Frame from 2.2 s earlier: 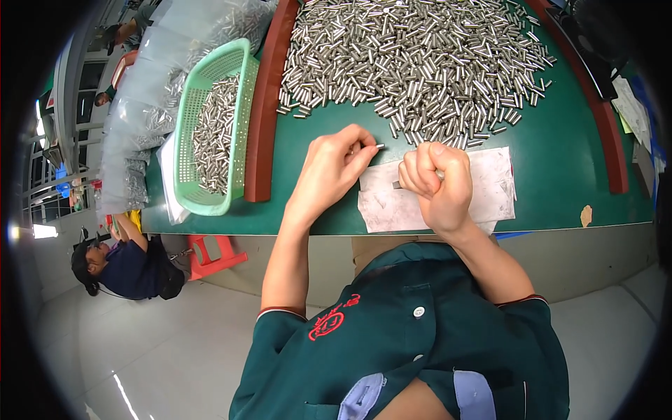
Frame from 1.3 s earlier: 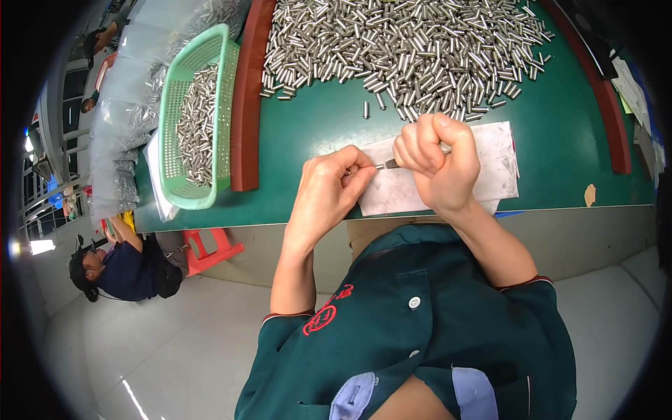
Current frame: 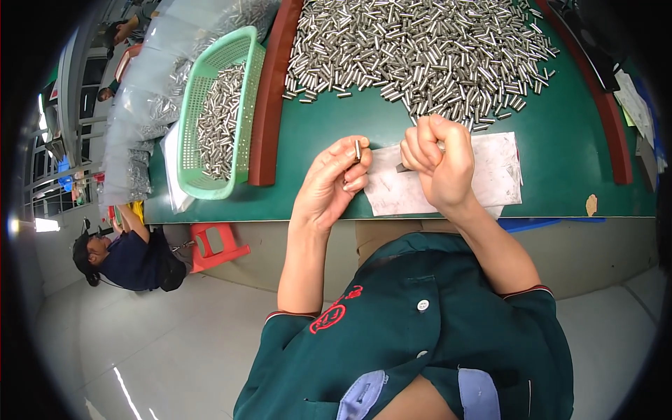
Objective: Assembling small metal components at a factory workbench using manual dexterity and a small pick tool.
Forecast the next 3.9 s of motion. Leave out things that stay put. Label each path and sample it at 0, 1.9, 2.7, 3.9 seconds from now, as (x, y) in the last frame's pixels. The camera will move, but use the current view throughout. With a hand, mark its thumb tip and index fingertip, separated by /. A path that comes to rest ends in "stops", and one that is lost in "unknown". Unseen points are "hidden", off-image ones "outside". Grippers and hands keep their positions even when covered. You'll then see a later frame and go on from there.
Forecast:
small silver metal cylinder: hidden (368, 153) (388, 172) (357, 148)
left hand: (352, 151)/(362, 145) (361, 156)/(371, 153) (382, 176)/(374, 174) (347, 146)/(363, 137)
right hand: (427, 122)/(437, 159) (435, 120)/(443, 159) (443, 119)/(449, 159) (436, 119)/(444, 158)

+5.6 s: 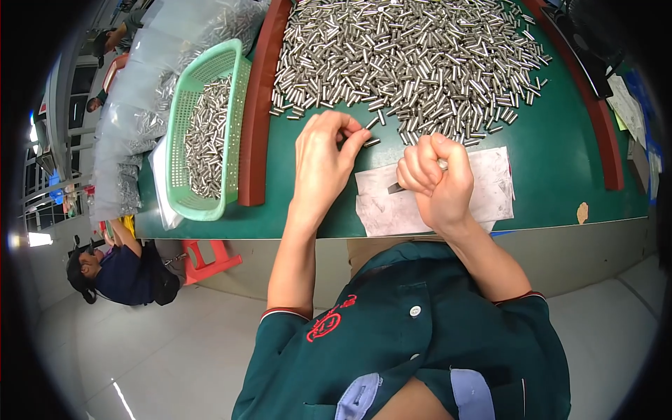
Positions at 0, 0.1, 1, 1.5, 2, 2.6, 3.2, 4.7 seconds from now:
small silver metal cylinder: (372, 142) (371, 140) (382, 188) (381, 187) (382, 187) (366, 176) (347, 164) hidden
small silver metal cylinder: hidden hidden (370, 123) (370, 123) (370, 123) (370, 123) (370, 123) (381, 184)
left hand: (362, 136)/(350, 131) (355, 145)/(346, 144) (375, 195)/(372, 188) (373, 192)/(371, 187) (374, 192)/(371, 188) (374, 190)/(372, 188) (336, 158)/(350, 156) (371, 189)/(368, 188)

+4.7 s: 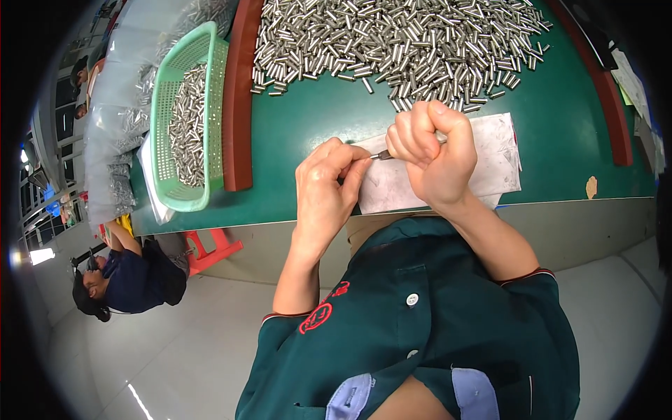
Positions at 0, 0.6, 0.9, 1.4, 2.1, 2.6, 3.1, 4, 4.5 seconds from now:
small silver metal cylinder: (373, 156) (360, 156) (353, 155) hidden hidden hidden hidden hidden hidden
small silver metal cylinder: (345, 77) (345, 77) (345, 77) (345, 77) (376, 136) (369, 162) stops
left hand: (363, 163)/(359, 162) (362, 161)/(361, 163) (348, 156)/(346, 151) (308, 118)/(321, 129) (362, 145)/(359, 137) (361, 169)/(358, 166) (362, 168)/(360, 165) stops
right hand: (423, 107)/(435, 152) (388, 125)/(401, 166) (404, 114)/(417, 151) (410, 114)/(423, 152) (418, 104)/(424, 152) (427, 107)/(433, 151) (418, 108)/(430, 153) (423, 105)/(433, 150) (418, 108)/(430, 153)

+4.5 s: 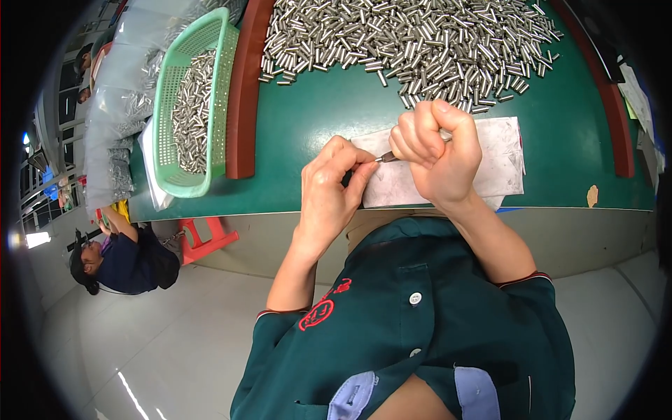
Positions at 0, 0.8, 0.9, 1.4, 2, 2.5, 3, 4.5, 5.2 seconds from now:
small silver metal cylinder: (376, 160) (343, 140) (342, 137) hidden hidden hidden hidden hidden hidden
small silver metal cylinder: (382, 78) (382, 78) (382, 78) (382, 78) (363, 116) (332, 115) hidden hidden hidden
small silver metal cylinder: hidden hidden hidden hidden hidden hidden hidden (373, 154) (335, 126)
left hand: (371, 166)/(365, 162) (335, 140)/(344, 134) (333, 133)/(344, 131) (364, 87)/(364, 76) (356, 122)/(350, 119) (327, 116)/(336, 117) (324, 92)/(337, 100) (366, 161)/(360, 154) (325, 129)/(339, 120)

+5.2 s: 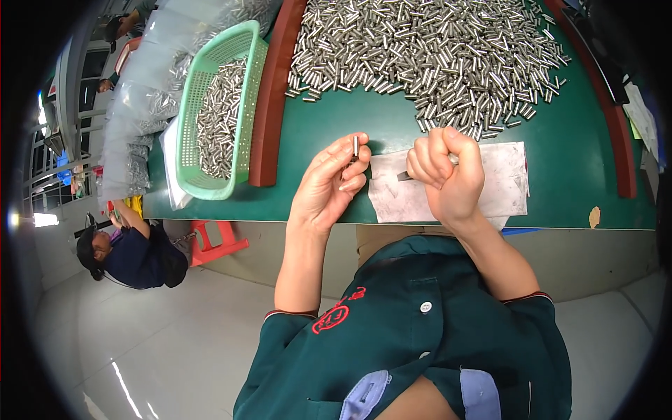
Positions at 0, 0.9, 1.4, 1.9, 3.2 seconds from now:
small silver metal cylinder: hidden hidden (372, 136) hidden (388, 178)
left hand: (347, 148)/(360, 140) (393, 100)/(388, 96) (362, 134)/(369, 131) (367, 146)/(377, 152) (379, 181)/(374, 182)

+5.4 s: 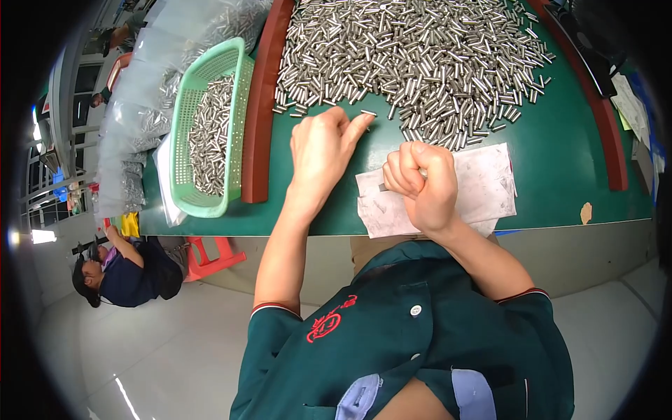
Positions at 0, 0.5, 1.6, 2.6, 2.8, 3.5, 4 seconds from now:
small silver metal cylinder: (369, 112) (370, 133) (378, 191) (379, 191) (378, 193) (336, 177) hidden
left hand: (362, 118)/(342, 130) (364, 138)/(353, 139) (369, 195)/(363, 194) (369, 195)/(365, 195) (370, 197)/(366, 196) (330, 171)/(340, 178) (360, 121)/(358, 124)

